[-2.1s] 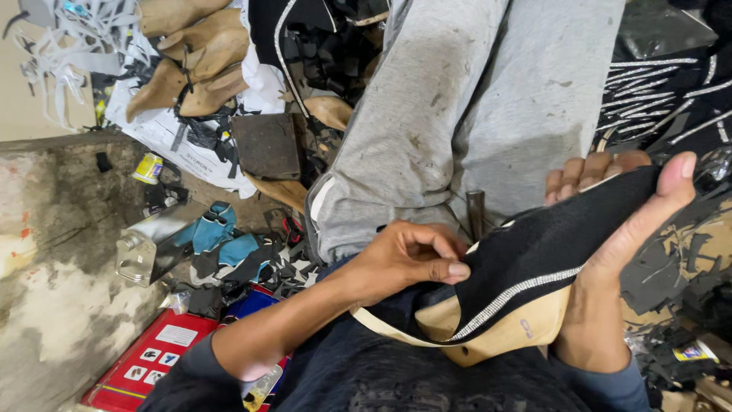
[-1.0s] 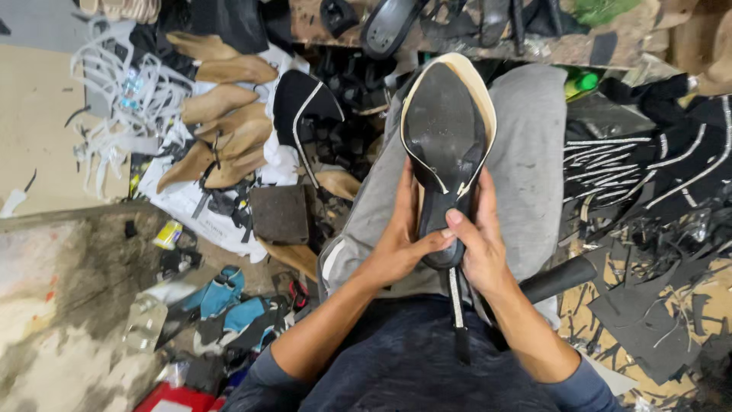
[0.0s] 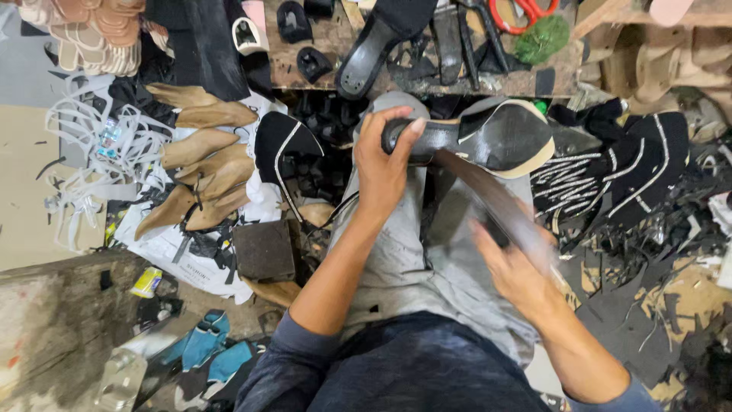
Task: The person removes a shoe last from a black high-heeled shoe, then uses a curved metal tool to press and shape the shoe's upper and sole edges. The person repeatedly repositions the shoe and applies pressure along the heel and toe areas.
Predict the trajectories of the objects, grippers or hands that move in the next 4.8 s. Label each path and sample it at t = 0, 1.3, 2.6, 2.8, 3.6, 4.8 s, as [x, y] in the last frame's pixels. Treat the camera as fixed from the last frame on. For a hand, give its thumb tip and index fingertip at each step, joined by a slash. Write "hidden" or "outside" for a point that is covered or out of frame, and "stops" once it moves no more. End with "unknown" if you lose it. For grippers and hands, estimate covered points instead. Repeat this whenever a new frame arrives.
black rhinestone-trimmed shoe on wooden last: [471, 140] [511, 155] [478, 213] [458, 200] [443, 282] [420, 287]
curved metal hammer tool with black handle: [503, 217] [502, 359] stops
left hand: [417, 125]/[405, 116] [488, 204]/[521, 135] [407, 152]/[425, 112] [410, 148]/[423, 113] [455, 252]/[452, 209] [402, 210]/[403, 190]
right hand: [471, 230]/[487, 207] [504, 287]/[525, 261] [501, 273]/[495, 218] [467, 272]/[499, 217] [468, 221]/[472, 210] [430, 199]/[439, 202]

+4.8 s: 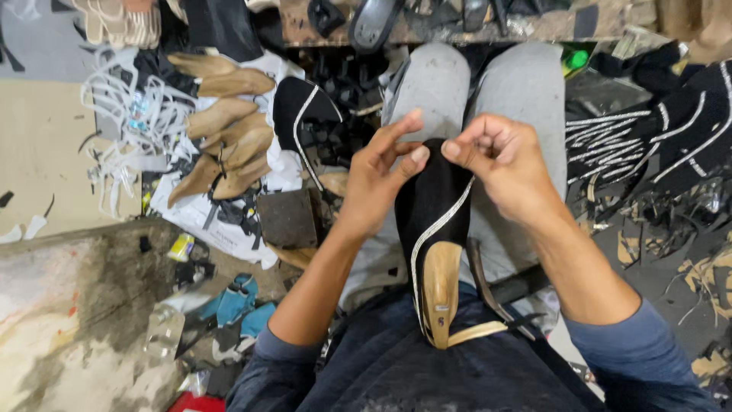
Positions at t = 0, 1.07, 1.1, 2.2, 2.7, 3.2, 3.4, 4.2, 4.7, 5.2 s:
black rhinestone-trimmed shoe on wooden last: [436, 235] [451, 247] [453, 241] outside outside outside outside [441, 20] [430, 20] outside
black-handled metal pincers: [509, 14] [509, 14] [509, 14] [509, 14] [509, 14] outside outside [566, 98] [568, 89] [420, 45]
left hand: [418, 156]/[419, 135] [450, 148]/[451, 141] [453, 143]/[455, 131] outside outside outside outside [461, 29]/outside [448, 7]/outside outside
right hand: [447, 145]/[458, 148] [473, 155]/[477, 152] [475, 150]/[483, 150] [403, 107]/[459, 17] [391, 93]/[432, 18] outside outside [554, 130]/[528, 99] [542, 145]/[552, 116] [392, 78]/[427, 35]

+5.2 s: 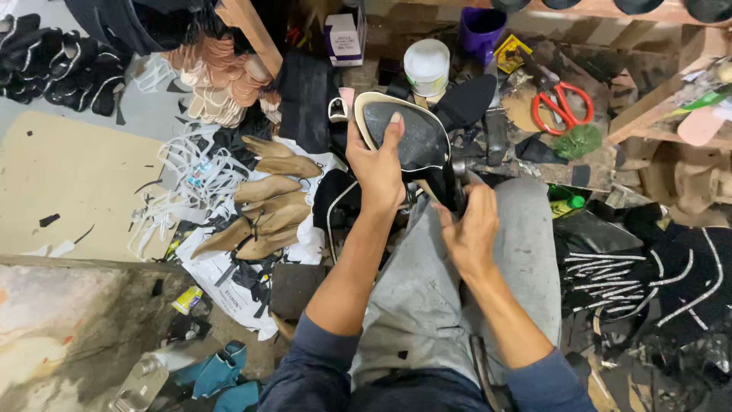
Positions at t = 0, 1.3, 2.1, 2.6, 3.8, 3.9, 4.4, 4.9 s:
black rhinestone-trimmed shoe on wooden last: [414, 147] [508, 222] [483, 168] [474, 203] [478, 268] [471, 266] [519, 238] [486, 186]
black-handled metal pincers: [463, 192] [620, 286] [503, 197] [485, 233] [514, 252] [504, 302] [477, 329] [453, 351]
left hand: [398, 120]/[375, 100] [526, 236]/[546, 202] [481, 177]/[505, 132] [466, 191]/[494, 167] [488, 253]/[493, 214] [480, 254]/[482, 218] [469, 185]/[481, 102] [416, 181]/[508, 188]
right hand: [436, 205]/[466, 184] [571, 280]/[575, 288] [483, 218]/[505, 214] [468, 248]/[492, 241] [525, 258]/[531, 274] [518, 309]/[517, 337] [500, 311]/[494, 279] [457, 283]/[512, 234]

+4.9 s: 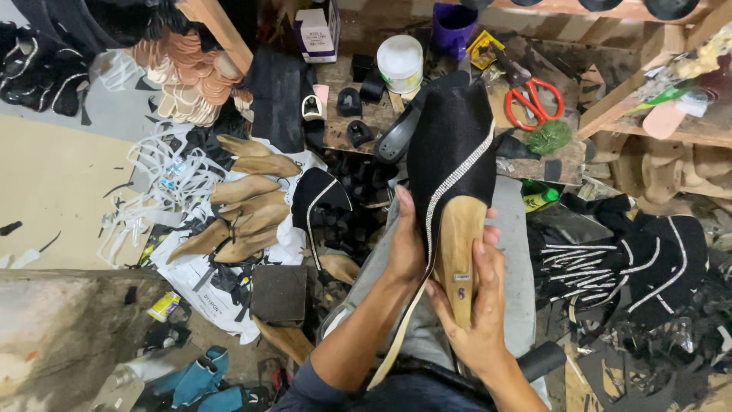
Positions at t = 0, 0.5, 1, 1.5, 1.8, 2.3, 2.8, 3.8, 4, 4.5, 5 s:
black rhinestone-trimmed shoe on wooden last: [455, 195] [477, 151] [471, 210] [453, 212] [460, 199] [458, 202] [471, 161] [444, 239] [445, 221] [456, 216] [454, 214]
black-handled metal pincers: [431, 348] [413, 367] [459, 370] [522, 243] [516, 237] [523, 249] [547, 289] [436, 325] [423, 294] [426, 283] [438, 366]
left hand: [390, 190]/[476, 195] [446, 197]/[444, 139] [499, 219]/[497, 183] [486, 227]/[497, 192] [486, 211]/[498, 173] [507, 200]/[509, 179] [463, 165]/[433, 122] [396, 288]/[411, 263] [397, 260]/[407, 234] [408, 265]/[424, 227] [422, 242]/[427, 205]
right hand: [431, 285]/[477, 241] [424, 372]/[432, 351] [449, 377]/[459, 372] [513, 270]/[516, 254] [504, 247]/[515, 237] [512, 267]/[525, 257] [532, 278]/[533, 282] [422, 337]/[431, 332] [416, 298]/[430, 298] [418, 293]/[434, 288] [474, 273]/[477, 256]

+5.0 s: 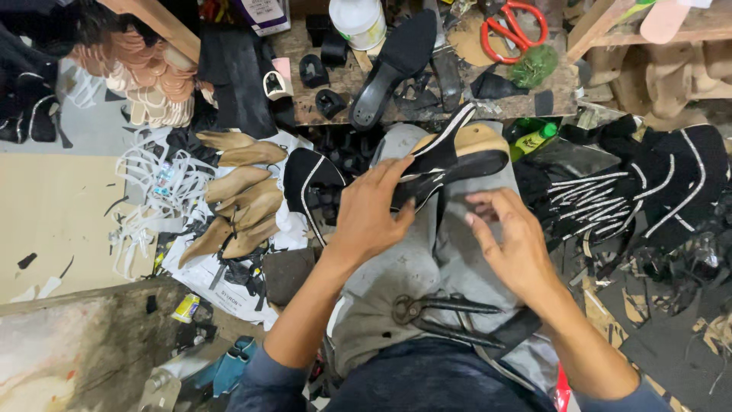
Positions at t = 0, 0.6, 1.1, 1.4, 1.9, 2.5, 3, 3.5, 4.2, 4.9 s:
black rhinestone-trimmed shoe on wooden last: [437, 166] [453, 158] [448, 169] [445, 160] [465, 157] [463, 165] [450, 168] [454, 170] [450, 178] [395, 166]
black-handled metal pincers: [444, 317] [440, 301] [473, 227] [466, 201] [488, 201] [491, 209] [470, 192] [517, 231] [450, 265] hidden
left hand: [409, 200]/[408, 161] [426, 180]/[429, 151] [426, 199]/[434, 168] [423, 189]/[430, 160] [435, 189]/[445, 156] [458, 173]/[453, 150] [439, 179]/[445, 146] [426, 201]/[442, 150] [422, 216]/[444, 162] [347, 178]/[392, 150]
right hand: [467, 221]/[467, 204] [426, 312]/[438, 292] [462, 248]/[460, 234] [456, 219]/[471, 210] [473, 217]/[489, 205] [478, 219]/[492, 218] [466, 197]/[472, 195] [482, 213]/[475, 210] [449, 264]/[451, 268] [446, 232]/[468, 190]

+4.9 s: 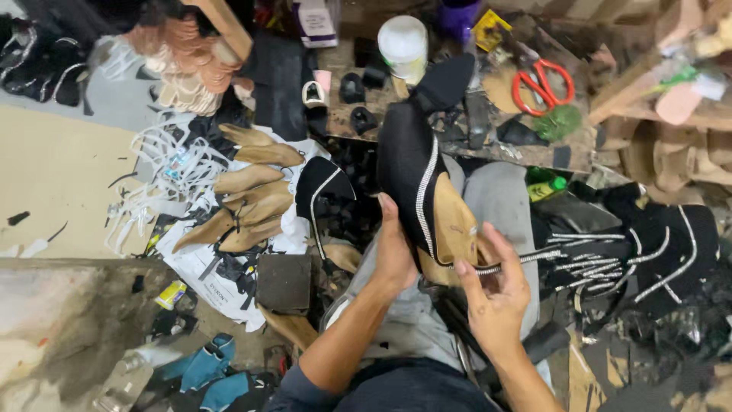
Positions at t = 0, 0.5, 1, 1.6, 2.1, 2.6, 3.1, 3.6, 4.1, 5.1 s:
black rhinestone-trimmed shoe on wooden last: [426, 195] [395, 172] [424, 187] [437, 190] [443, 202] [450, 217] [447, 210] [460, 214] [464, 206] [484, 204]
black-handled metal pincers: hidden hidden hidden [444, 304] [458, 302] [432, 292] [422, 267] [448, 286] [444, 268] [456, 267]
left hand: [380, 197]/[422, 179] [341, 175]/[420, 175] [350, 179]/[418, 150] [397, 211]/[377, 194] [401, 232]/[404, 204] [393, 260]/[410, 235] [402, 253]/[413, 215] [417, 240]/[423, 215] [412, 240]/[426, 216] [445, 235]/[461, 209]
right hand: [463, 263]/[489, 228] [445, 303]/[439, 271] [444, 268]/[466, 224] [439, 327]/[445, 294] [453, 308]/[451, 311] [420, 308]/[434, 299] [420, 281]/[428, 269] [434, 290]/[428, 278] [434, 271]/[452, 269] [447, 272]/[465, 269]

